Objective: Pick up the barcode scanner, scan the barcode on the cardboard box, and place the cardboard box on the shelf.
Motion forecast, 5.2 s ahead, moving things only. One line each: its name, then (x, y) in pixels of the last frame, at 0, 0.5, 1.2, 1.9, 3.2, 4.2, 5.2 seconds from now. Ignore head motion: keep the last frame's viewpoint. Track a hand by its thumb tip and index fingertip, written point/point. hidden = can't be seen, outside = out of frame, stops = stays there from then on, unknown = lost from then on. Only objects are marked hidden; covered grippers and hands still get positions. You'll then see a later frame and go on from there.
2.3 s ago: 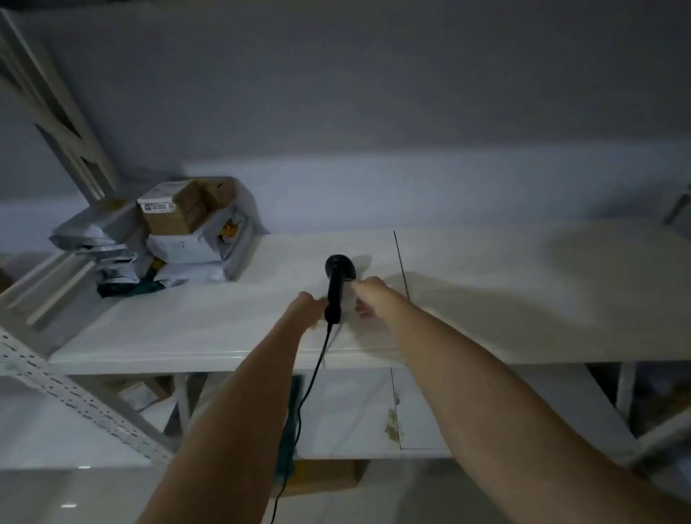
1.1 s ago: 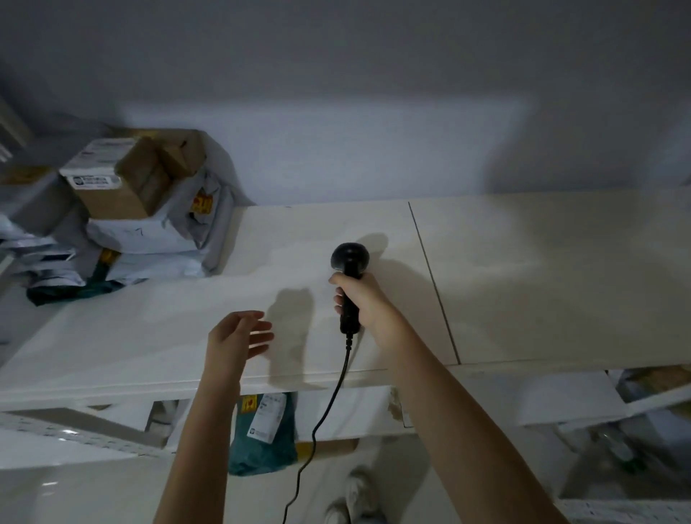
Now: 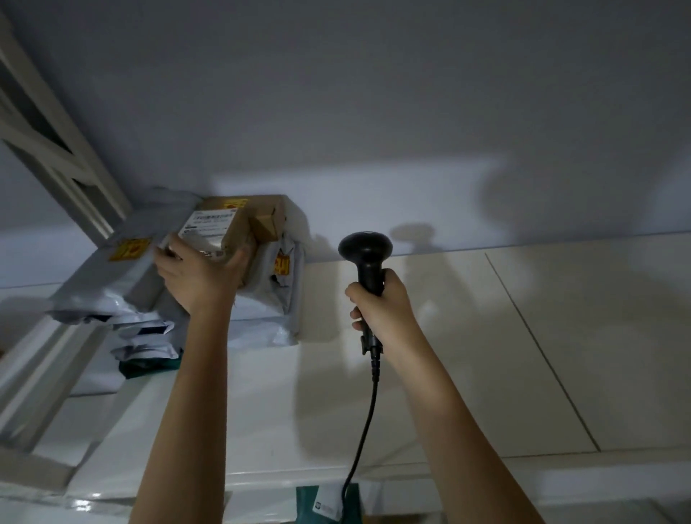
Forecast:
black corded barcode scanner: (369, 279) (338, 284) (391, 300) (427, 308) (476, 344) (481, 336) (405, 351)
taped cardboard box with white label: (214, 236) (237, 242) (356, 261) (365, 280) (358, 301) (358, 330) (240, 378)
left hand: (240, 247)/(173, 241) (270, 271)/(183, 246) (367, 284)/(335, 276) (388, 328)/(337, 273) (337, 344)/(337, 259) (354, 383)/(318, 303) (271, 420)/(195, 370)
right hand: (352, 289)/(360, 284) (324, 292)/(332, 289) (367, 313)/(371, 314) (414, 327)/(422, 324) (495, 366)/(482, 357) (455, 329)/(462, 333) (311, 391)/(324, 344)

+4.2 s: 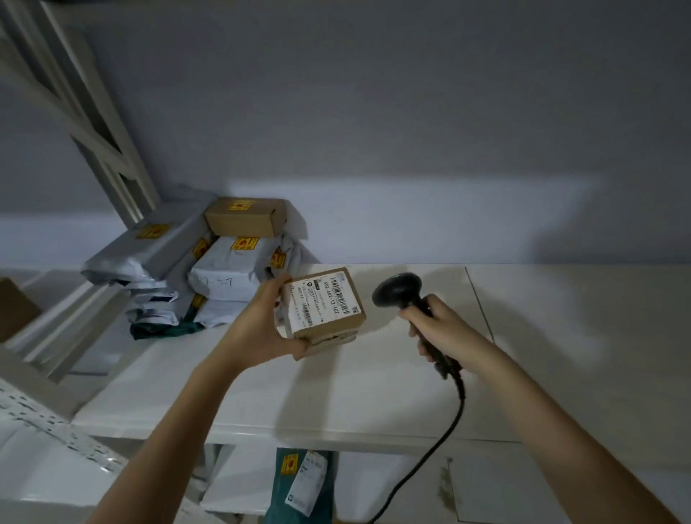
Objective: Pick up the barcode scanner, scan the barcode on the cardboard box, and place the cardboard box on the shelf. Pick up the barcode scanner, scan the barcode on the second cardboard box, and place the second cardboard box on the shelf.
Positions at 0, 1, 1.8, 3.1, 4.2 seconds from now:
black corded barcode scanner: (416, 313) (363, 337) stops
taped cardboard box with white label: (323, 308) (210, 330) outside outside hidden
left hand: (311, 347)/(293, 282) (234, 358)/(185, 319) outside outside (163, 282)/(162, 269)
right hand: (400, 310)/(408, 316) (271, 343)/(288, 310) outside outside (196, 297)/(208, 300)

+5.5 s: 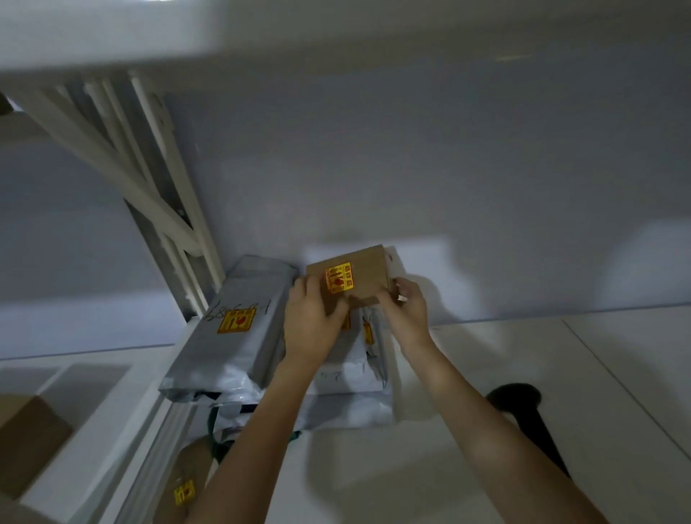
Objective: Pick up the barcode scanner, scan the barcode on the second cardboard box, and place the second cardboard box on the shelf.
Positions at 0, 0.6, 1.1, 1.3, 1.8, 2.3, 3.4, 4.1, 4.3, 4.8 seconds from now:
black corded barcode scanner: (529, 421) (529, 421) (529, 421) (529, 421) (529, 421) (529, 421) (529, 435) (538, 443) (544, 441) (528, 397)
small cardboard box with yellow stickers: (350, 278) (434, 318) (455, 341) (478, 356) (529, 445) (474, 417) (474, 412) (485, 419) (485, 418) (468, 420)
left hand: (343, 299)/(327, 277) (413, 266)/(388, 289) (451, 332)/(416, 327) (465, 362)/(428, 339) (514, 425)/(538, 334) (486, 434)/(454, 399) (477, 421)/(464, 411) (486, 425)/(472, 418) (485, 428)/(472, 422) (466, 427)/(452, 431)
right hand: (377, 286)/(387, 281) (436, 351)/(458, 304) (496, 408)/(502, 337) (521, 369)/(516, 340) (542, 464)/(521, 400) (549, 384)/(554, 365) (518, 449)/(521, 462) (534, 474)/(545, 489) (544, 474)/(556, 493) (528, 395)/(531, 402)

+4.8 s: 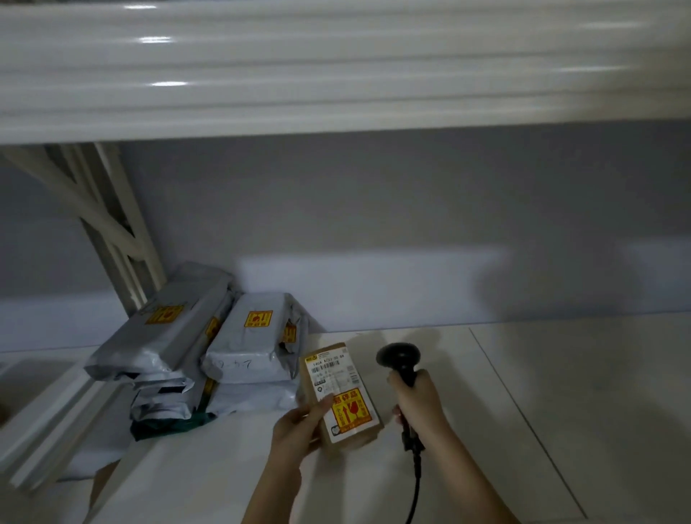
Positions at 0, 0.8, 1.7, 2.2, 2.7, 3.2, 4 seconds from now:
black corded barcode scanner: (405, 384) (396, 412) (386, 399) stops
small cardboard box with yellow stickers: (340, 397) (330, 421) outside hidden hidden outside outside
left hand: (334, 400)/(330, 407) (311, 416)/(301, 412) unknown

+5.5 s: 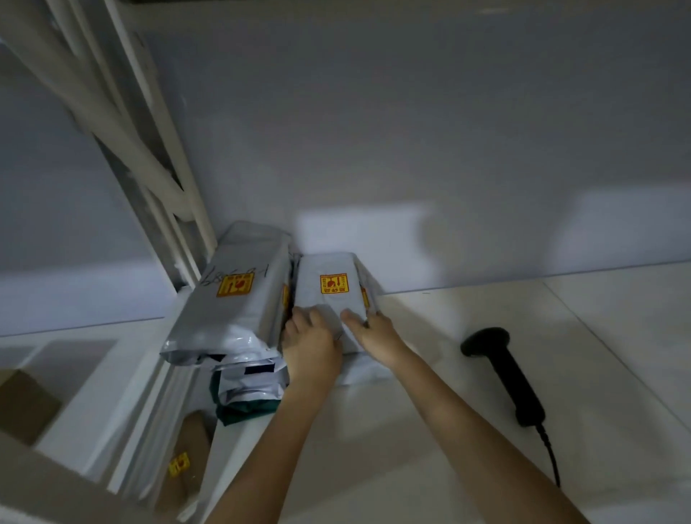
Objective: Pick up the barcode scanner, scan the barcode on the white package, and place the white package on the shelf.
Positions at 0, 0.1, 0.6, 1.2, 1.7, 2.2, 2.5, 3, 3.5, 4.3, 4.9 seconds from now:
black corded barcode scanner: (506, 372) (506, 372) (506, 372) (506, 372) (506, 372) (506, 372) (506, 372) (505, 371) (546, 364) (544, 365) (556, 382)
white plastic mailer package: (330, 297) (331, 296) (380, 289) (462, 311) (501, 322) (506, 347) (473, 352) (437, 331) (435, 288) (446, 276) (433, 282)
left hand: (336, 358)/(316, 334) (335, 367)/(320, 340) (385, 335)/(367, 309) (438, 322)/(407, 311) (469, 345)/(464, 349) (499, 371)/(470, 345) (465, 371)/(441, 355) (428, 349)/(410, 337) (431, 306)/(410, 304) (439, 294)/(420, 289) (430, 301)/(408, 292)
right hand: (339, 309)/(343, 314) (338, 308)/(345, 314) (395, 322)/(388, 302) (508, 336)/(498, 324) (526, 327)/(488, 326) (512, 362)/(515, 338) (525, 345)/(523, 343) (491, 373)/(492, 377) (529, 390)/(536, 389) (530, 392)/(538, 396) (536, 410)/(550, 419)

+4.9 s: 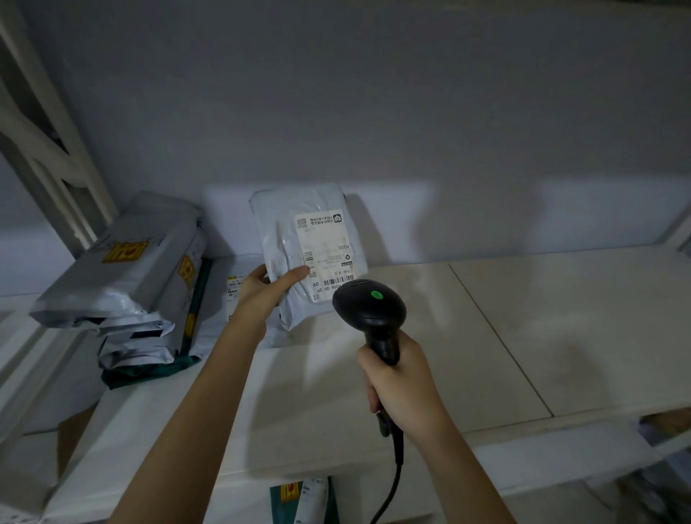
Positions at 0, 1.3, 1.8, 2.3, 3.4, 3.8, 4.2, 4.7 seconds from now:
white plastic mailer package: (309, 252) (276, 312) (288, 364) outside hidden hidden hidden hidden
left hand: (307, 269)/(292, 263) (270, 328)/(255, 311) (230, 351)/(262, 353) unknown
right hand: (363, 357)/(368, 363) (378, 319)/(388, 324) (369, 356)/(344, 334) outside/(354, 521) unknown

